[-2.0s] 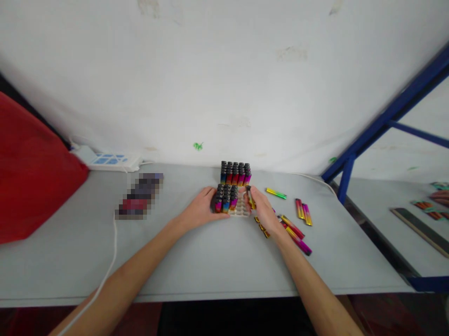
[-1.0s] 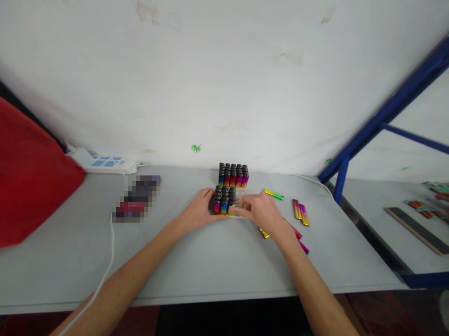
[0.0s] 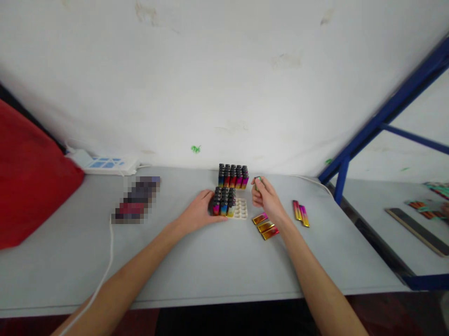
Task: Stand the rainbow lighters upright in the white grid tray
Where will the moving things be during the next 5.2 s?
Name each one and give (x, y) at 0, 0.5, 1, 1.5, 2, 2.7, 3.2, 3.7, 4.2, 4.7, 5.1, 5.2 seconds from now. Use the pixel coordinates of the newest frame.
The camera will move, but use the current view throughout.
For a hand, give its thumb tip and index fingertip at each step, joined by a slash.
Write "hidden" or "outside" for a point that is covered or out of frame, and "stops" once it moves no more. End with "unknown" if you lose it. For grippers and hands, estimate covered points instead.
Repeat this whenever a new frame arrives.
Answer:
green and yellow lighter: (257, 182) (252, 194) (247, 190) (239, 195) stops
red and gold lighter: (270, 232) (270, 232) (270, 232) (270, 232) (267, 232) (270, 198) (254, 197) (253, 202) (248, 201) (242, 199) (238, 198) (238, 198)
right hand: (253, 178)/(253, 187) (244, 190)/(250, 203) (243, 188)/(242, 197) (237, 196)/(241, 201) (270, 222)/(263, 221) (277, 196)/(274, 196) (251, 183)/(252, 200) (249, 184)/(251, 207) (242, 194)/(245, 198) (236, 200)/(242, 205) (246, 208)/(249, 212) (263, 220)/(260, 220)

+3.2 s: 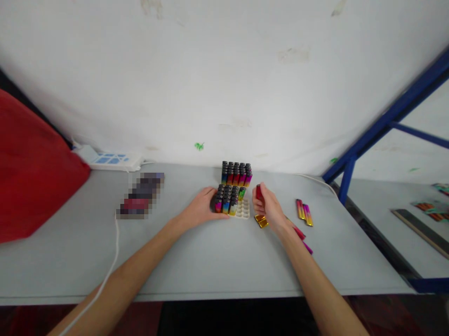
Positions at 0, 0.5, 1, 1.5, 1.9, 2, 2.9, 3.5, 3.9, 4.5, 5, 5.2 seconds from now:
red and gold lighter: (259, 194) (258, 200) (252, 198) (246, 198) (242, 195) stops
silver and gold lighter: (263, 223) (263, 223) (263, 223) (263, 223) (263, 223) (267, 222) (262, 189) (257, 197) (250, 202) (241, 200) stops
purple and gold lighter: (259, 217) (259, 217) (259, 217) (259, 217) (259, 217) (259, 217) (259, 217) (259, 217) (259, 217) (259, 217) (268, 197) (270, 197)
right hand: (255, 181)/(255, 198) (252, 182)/(254, 205) (245, 192)/(248, 197) (239, 198)/(245, 203) (249, 206)/(252, 210) (266, 218)/(263, 218) (261, 176)/(258, 188) (256, 183)/(250, 202) (245, 196)/(247, 198) (254, 204)/(252, 205) (268, 200)/(269, 196) (270, 184)/(265, 189)

